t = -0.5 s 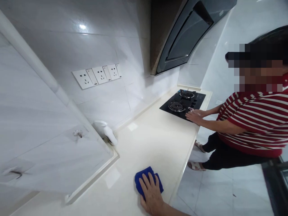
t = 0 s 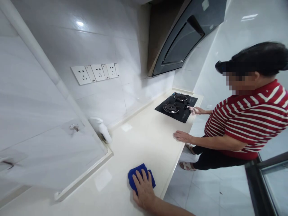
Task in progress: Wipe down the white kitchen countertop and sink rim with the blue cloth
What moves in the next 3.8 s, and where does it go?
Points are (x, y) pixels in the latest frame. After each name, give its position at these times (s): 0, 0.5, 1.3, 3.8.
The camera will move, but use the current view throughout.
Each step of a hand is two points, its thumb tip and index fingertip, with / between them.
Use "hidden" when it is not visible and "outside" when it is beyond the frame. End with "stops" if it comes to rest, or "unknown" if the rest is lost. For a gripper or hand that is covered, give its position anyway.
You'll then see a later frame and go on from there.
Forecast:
blue cloth: (141, 178) (142, 181) outside outside
right hand: (132, 195)/(132, 176) (137, 192)/(134, 178) outside (102, 209)/(99, 214)

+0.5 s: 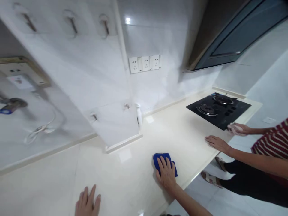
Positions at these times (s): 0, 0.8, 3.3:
blue cloth: (164, 163) (104, 214) (113, 187)
right hand: (158, 169)/(157, 158) outside (135, 166)/(132, 169)

